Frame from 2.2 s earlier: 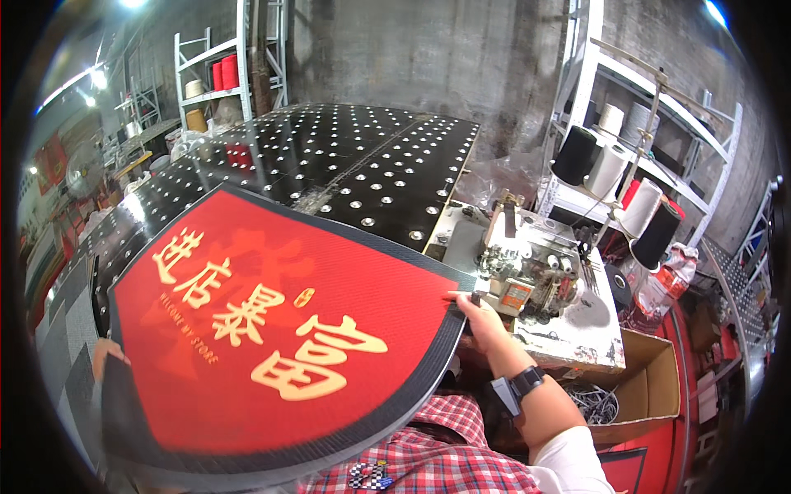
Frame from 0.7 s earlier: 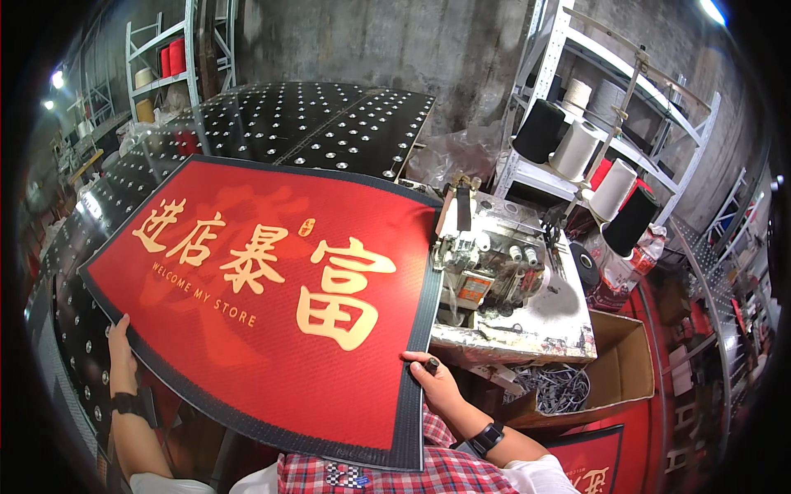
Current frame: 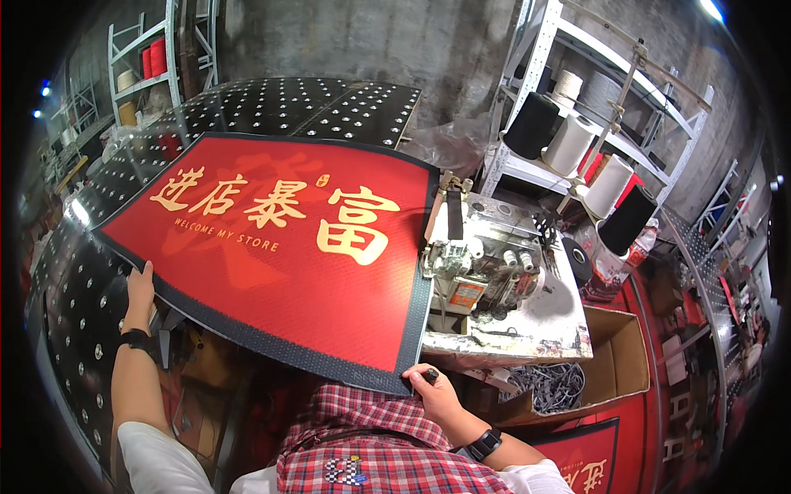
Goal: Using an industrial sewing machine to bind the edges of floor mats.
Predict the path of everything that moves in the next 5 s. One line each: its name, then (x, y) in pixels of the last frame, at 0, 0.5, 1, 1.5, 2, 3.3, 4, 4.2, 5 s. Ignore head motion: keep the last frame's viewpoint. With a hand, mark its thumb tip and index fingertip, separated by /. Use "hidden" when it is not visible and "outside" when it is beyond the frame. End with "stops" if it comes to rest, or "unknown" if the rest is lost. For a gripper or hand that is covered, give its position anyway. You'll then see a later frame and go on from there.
red welcome mat with gold lettering: (274, 235) (290, 192) (290, 175) (273, 194) (204, 319) (244, 333) (265, 309) (274, 308) (294, 259)
small dark lighter: (430, 375) (435, 377) (425, 375) (431, 358) hidden (413, 369) (411, 381) (411, 384) (418, 387)
left hand: (149, 261)/(147, 258) (180, 226)/(172, 229) (186, 223)/(180, 239) (145, 248)/(137, 254) unknown
right hand: (415, 374)/(408, 375) (422, 373)/(424, 387) (412, 372)/(416, 387) (415, 358)/(408, 343) (399, 288)/(389, 281) (395, 370)/(390, 365) (390, 390)/(386, 380) (393, 393)/(386, 382) (400, 390)/(392, 374)

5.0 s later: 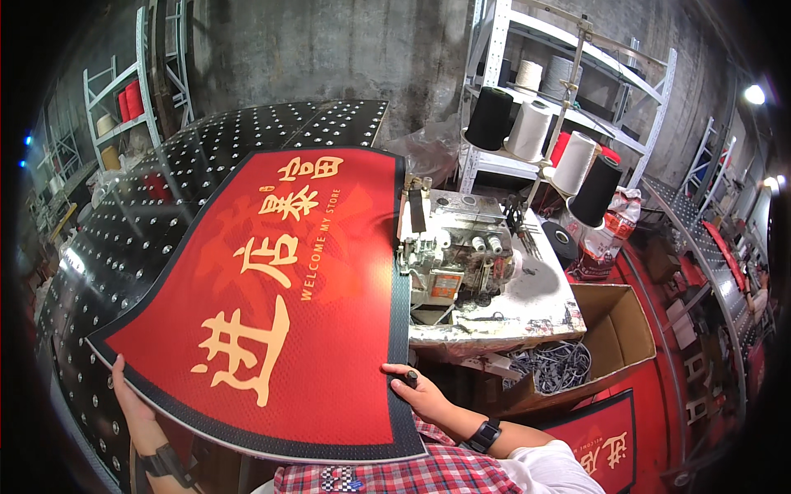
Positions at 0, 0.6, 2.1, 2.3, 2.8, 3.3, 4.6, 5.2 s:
red welcome mat with gold lettering: (278, 272) (297, 228) (261, 205) (225, 237) (202, 353) (208, 364) (249, 270) (272, 226)
small dark lighter: (410, 378) (414, 374) (414, 344) (395, 305) (410, 292) (418, 309) (414, 360) (442, 361)
left hand: (118, 356)/(130, 346) (164, 300)/(171, 296) (171, 286)/(165, 280) (153, 348)/(141, 327) (251, 458)/(223, 427) (90, 415)/(82, 409) (135, 325)/(136, 317) (163, 273)/(156, 270)
right hand: (393, 383)/(383, 369) (397, 375)/(390, 377) (398, 343)/(395, 326) (382, 305)/(383, 285) (389, 302)/(389, 284) (398, 312)/(392, 305) (398, 364)/(389, 360) (427, 361)/(420, 358)

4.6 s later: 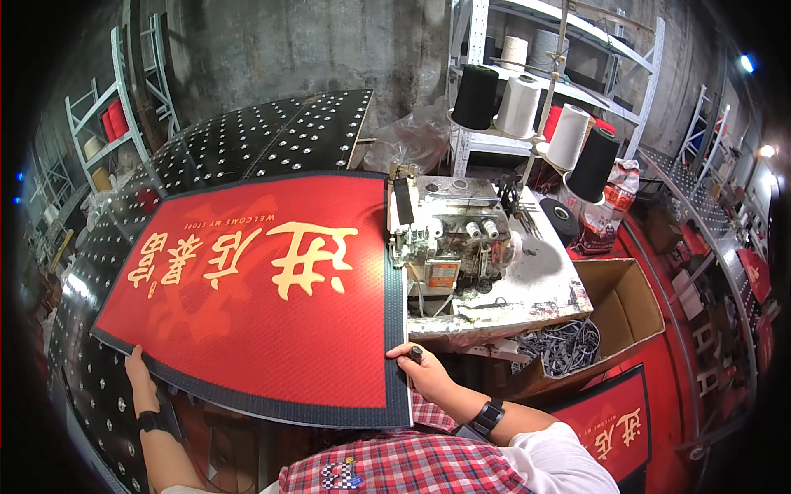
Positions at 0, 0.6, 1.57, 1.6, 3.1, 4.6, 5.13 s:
red welcome mat with gold lettering: (241, 278) (263, 228) (265, 199) (264, 200) (224, 240) (252, 337) (283, 320)
small dark lighter: (415, 354) (444, 354) hidden hidden (435, 334) (405, 328) hidden
left hand: (137, 345)/(138, 337) (160, 289)/(153, 287) (174, 263)/(165, 271) (174, 264)/(165, 272) (128, 320)/(118, 319) (130, 405)/(138, 401) (151, 381)/(170, 367)
right hand: (400, 360)/(390, 357) (429, 354)/(422, 352) (482, 341)/(487, 329) (481, 341)/(485, 328) (422, 340)/(416, 326) (390, 330)/(386, 326) (392, 395)/(389, 388)

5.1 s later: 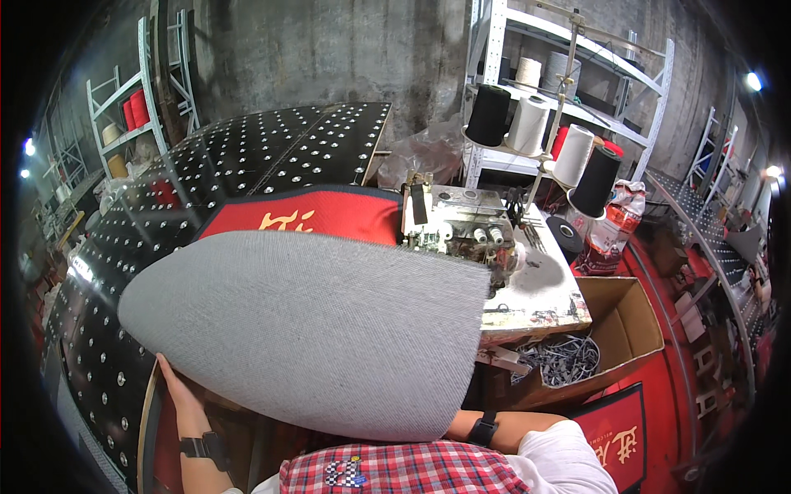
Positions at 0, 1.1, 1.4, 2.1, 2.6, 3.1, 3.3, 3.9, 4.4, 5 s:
red welcome mat with gold lettering: (297, 309) (284, 265) (289, 248) (308, 204) (311, 182) (277, 185) (284, 184) (276, 186) stops
small dark lighter: hidden (414, 374) (411, 373) (438, 345) (450, 349) (445, 341) (438, 319) (394, 279) (388, 265) (385, 258)
left hand: (157, 357)/(177, 347) (162, 361)/(166, 327) (162, 326)/(177, 313) (219, 272)/(218, 268) (238, 240)/(237, 248) (200, 243)/(180, 247) (290, 239)/(285, 221) (374, 246)/(381, 228) (379, 248)/(384, 234) (375, 245)/(383, 238)
right hand: (394, 391)/(392, 384) (397, 379)/(393, 373) (396, 378)/(392, 373) (423, 346)/(425, 342) (436, 346)/(438, 348) (433, 340)/(437, 338) (430, 319)/(431, 317) (400, 262)/(387, 275) (396, 252)/(383, 264) (392, 245)/(380, 261)

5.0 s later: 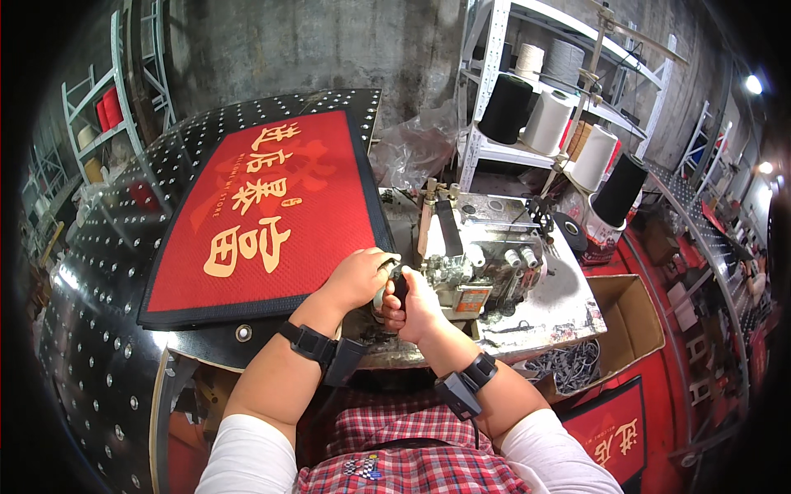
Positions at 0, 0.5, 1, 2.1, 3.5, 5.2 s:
red welcome mat with gold lettering: (257, 204) (259, 210) (260, 224) (371, 339) (610, 444) (610, 444)
small dark lighter: (399, 285) (402, 279) (417, 297) (552, 321) (554, 425) hidden
left hand: (386, 268)/(394, 258) (388, 281)/(392, 279) (359, 322)/(375, 310) (170, 448)/(160, 430) (258, 414)/(257, 402) (46, 237)/(50, 211)
right hand: (407, 268)/(394, 290) (393, 280)/(406, 274) (399, 299)/(395, 305) (536, 342)/(538, 306) (550, 426)/(550, 423) (475, 401)/(477, 388)

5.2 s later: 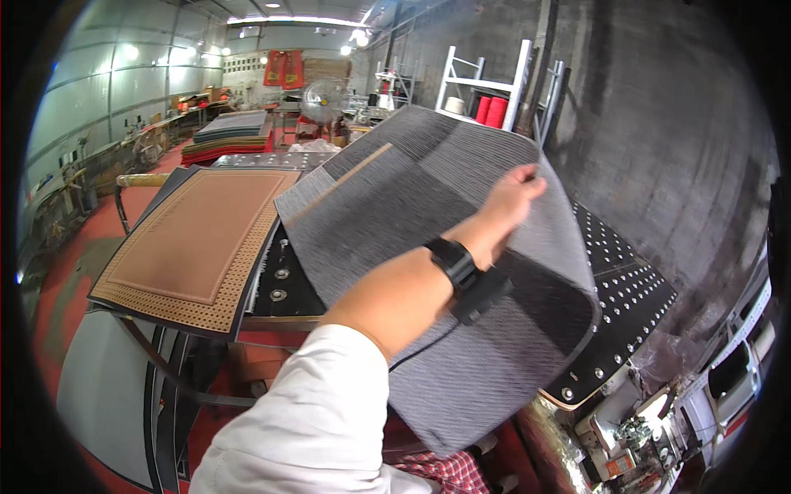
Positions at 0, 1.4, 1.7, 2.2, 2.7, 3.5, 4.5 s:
gray patchwork mat: (439, 253) (515, 398) (538, 398) (569, 400) (586, 374) (579, 336) (601, 314)
small dark lighter: hidden (592, 450) (591, 467) (590, 471) outside outside outside
left hand: (548, 184)/(549, 173) (291, 255)/(285, 264) (308, 278)/(307, 282) (326, 281)/(329, 286) (380, 275)/(386, 277) (457, 266)/(458, 270) (493, 262)/(480, 267)
right hand: outside (582, 447)/(583, 439) (580, 457)/(584, 449) (580, 462)/(583, 456) (569, 489)/(569, 481) outside outside

